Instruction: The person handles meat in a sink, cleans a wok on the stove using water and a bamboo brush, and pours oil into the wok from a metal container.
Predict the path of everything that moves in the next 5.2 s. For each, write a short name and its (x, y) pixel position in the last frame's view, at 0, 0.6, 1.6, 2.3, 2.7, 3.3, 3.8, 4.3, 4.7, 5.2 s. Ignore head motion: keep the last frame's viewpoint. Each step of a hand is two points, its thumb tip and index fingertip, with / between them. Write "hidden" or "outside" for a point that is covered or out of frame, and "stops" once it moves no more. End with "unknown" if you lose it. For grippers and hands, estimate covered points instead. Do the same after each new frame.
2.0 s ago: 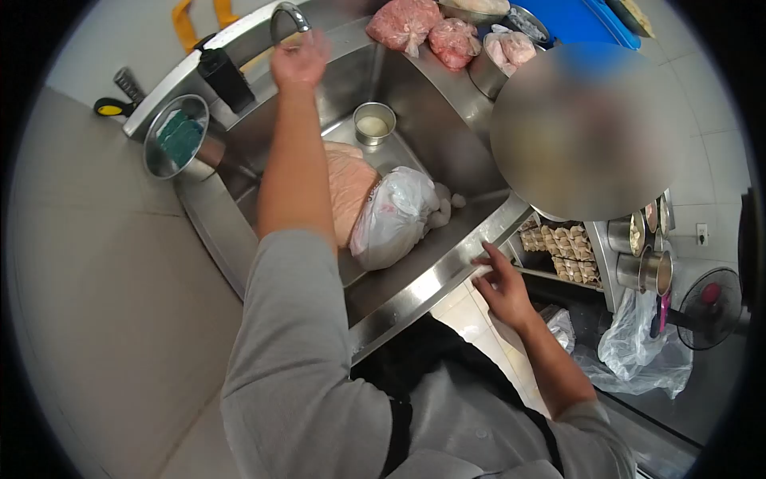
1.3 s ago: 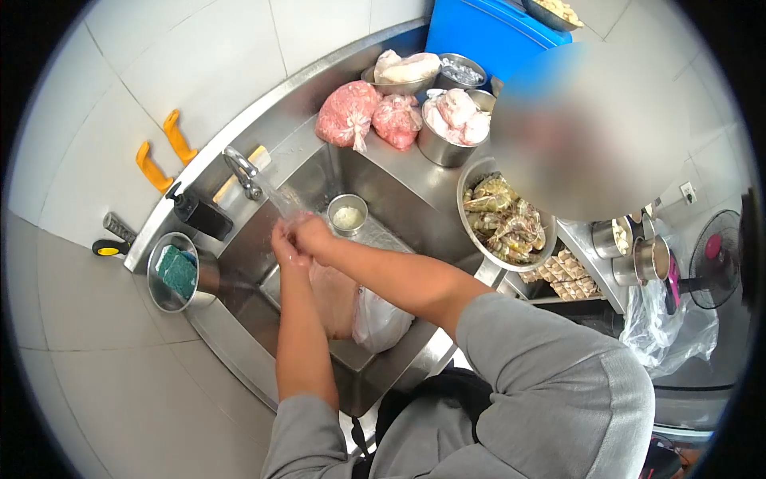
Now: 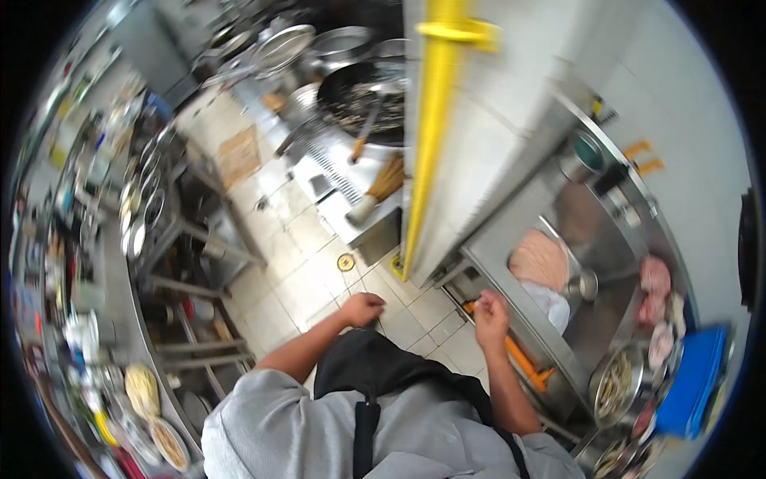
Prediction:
steel ladle with wooden grip: (373, 114) (373, 114) (335, 41) (352, 20) (324, 45) (351, 59) (334, 45) (328, 34) (346, 62) (332, 41)
perforated steel skimmer with wooden handle: (305, 105) (305, 105) (305, 105) (305, 105) (308, 107) (300, 95) (295, 93) (279, 76) (274, 71) (279, 80)
left hand: (381, 310)/(383, 305) (297, 212)/(314, 217) (255, 129)/(260, 128) (241, 134)/(243, 139) (279, 143)/(278, 159) (254, 130)/(256, 139) (240, 127)/(242, 127) (244, 97)/(247, 88) (256, 98)/(262, 86) (235, 103)/(241, 98)
right hand: (477, 305)/(482, 295) (341, 128)/(357, 113) (331, 36)/(327, 41) (338, 33)/(340, 36) (313, 37)/(312, 39) (328, 61)/(332, 64) (324, 45)/(324, 46) (319, 35)/(311, 38) (318, 67)/(323, 69) (317, 47)/(317, 48)

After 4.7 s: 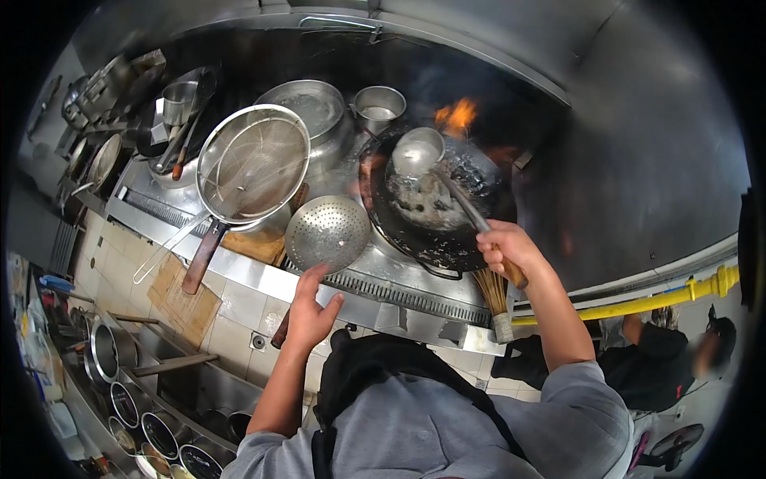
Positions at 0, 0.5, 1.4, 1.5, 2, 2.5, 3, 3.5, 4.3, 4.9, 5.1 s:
steel ladle with wooden grip: (450, 189) (323, 127) (455, 203) (459, 212) (409, 209) (396, 211) (402, 215) (415, 221) (349, 197) (320, 226) (317, 238)
bamboo wok brush: (494, 299) (494, 299) (494, 299) (494, 299) (496, 291) (433, 200) (438, 191) (474, 215) (465, 219) (422, 162) (420, 210)
left hand: (337, 297)/(324, 269) (294, 319)/(285, 301) (348, 304)/(345, 284) (357, 308)/(354, 287) (391, 227)/(398, 223) (348, 215)/(355, 220) (374, 232)/(375, 241) (398, 250)/(408, 250) (323, 296)/(315, 269) (328, 291)/(313, 269) (410, 280)/(410, 258)
right hand: (480, 235)/(473, 230) (326, 149)/(328, 151) (499, 236)/(484, 234) (495, 249)/(484, 248) (488, 324)/(509, 311) (469, 229)/(470, 211) (475, 196)/(474, 190) (504, 222)/(499, 213) (497, 238)/(492, 217) (434, 188)/(436, 172) (454, 227)/(445, 210)

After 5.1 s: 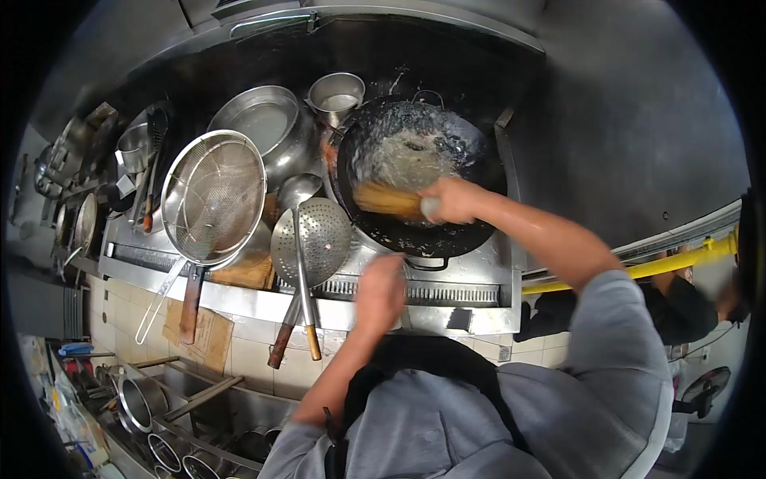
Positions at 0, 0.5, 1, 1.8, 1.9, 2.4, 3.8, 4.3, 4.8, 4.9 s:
bamboo wok brush: (397, 202) (443, 168) (460, 146) (404, 230) (475, 221) (406, 183) (407, 129) (372, 178) (481, 214) (471, 173)
left hand: (400, 284)/(395, 262) (439, 253)/(431, 263) (439, 252)/(431, 263) (423, 276)/(430, 263) (426, 271)/(431, 263) unknown
right hand: (438, 215)/(425, 197) (475, 170)/(476, 166) (482, 154)/(478, 147) (446, 249)/(434, 220) (510, 237)/(496, 214) (441, 193)/(436, 181) (439, 154)/(432, 136) (400, 212)/(400, 186) (518, 213)/(505, 191) (497, 176)/(491, 165)

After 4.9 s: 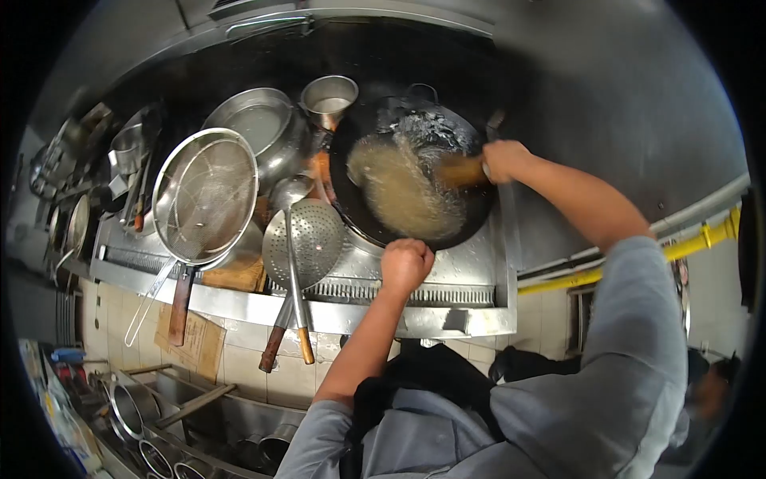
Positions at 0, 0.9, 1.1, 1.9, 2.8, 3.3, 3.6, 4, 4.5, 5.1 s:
black wok: (410, 171) (410, 171) (413, 200) (410, 216) (433, 208) (446, 197) (406, 221) (413, 177) stops
steel ladle with wooden grip: (291, 254) (291, 254) (291, 254) (291, 254) (291, 254) (291, 254) (291, 254) (293, 258) (297, 127) (302, 123)
bamboo wok brush: (464, 170) (414, 227) (516, 200) (517, 176) (525, 192) (525, 212) (515, 279) (467, 290) stops
left hand: (427, 248)/(420, 256) (424, 251)/(413, 261) (421, 285)/(413, 293) (426, 335)/(417, 339) (436, 333)/(427, 335) (450, 328)/(443, 330) (418, 306)/(409, 311) (436, 254)/(424, 260) (299, 304)/(292, 294) (309, 349)/(306, 343)
right hand: (490, 173)/(484, 163) (458, 243)/(442, 214) (543, 228)/(532, 200) (529, 202)/(528, 177) (529, 216)/(530, 194) (522, 241)/(526, 221) (498, 318)/(502, 296) (290, 336)/(288, 339) (309, 185)/(316, 179) (338, 127)/(321, 142)

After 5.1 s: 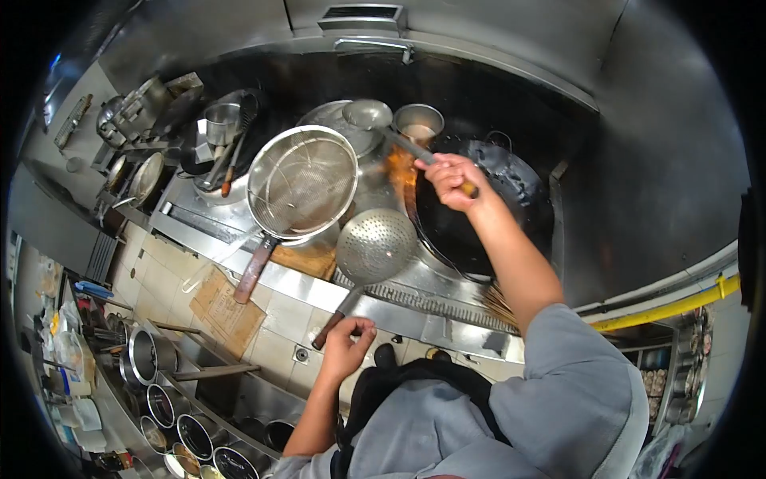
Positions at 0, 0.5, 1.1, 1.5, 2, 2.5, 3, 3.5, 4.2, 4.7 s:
steel ladle with wooden grip: (402, 143) (502, 191) (366, 150) (457, 157) (481, 197) (369, 256) stops
bamboo wok brush: (500, 305) (500, 305) (500, 305) (500, 305) (500, 305) (500, 305) (543, 318) (491, 189) (511, 209) (476, 166)
left hand: (373, 330)/(370, 326) (413, 326)/(411, 320) (356, 341)/(352, 334) (401, 326)/(398, 317) (377, 310)/(369, 294) (344, 332)/(340, 327) (453, 280)/(453, 255) (493, 282)/(483, 283) stops
right hand: (438, 153)/(422, 162) (519, 224)/(519, 226) (372, 155)/(373, 157) (497, 177)/(468, 177) (506, 266)/(510, 236) (371, 314)/(381, 307) (545, 366)/(551, 359) (514, 201)/(515, 198) (537, 212)/(537, 206) (496, 188)/(496, 176)

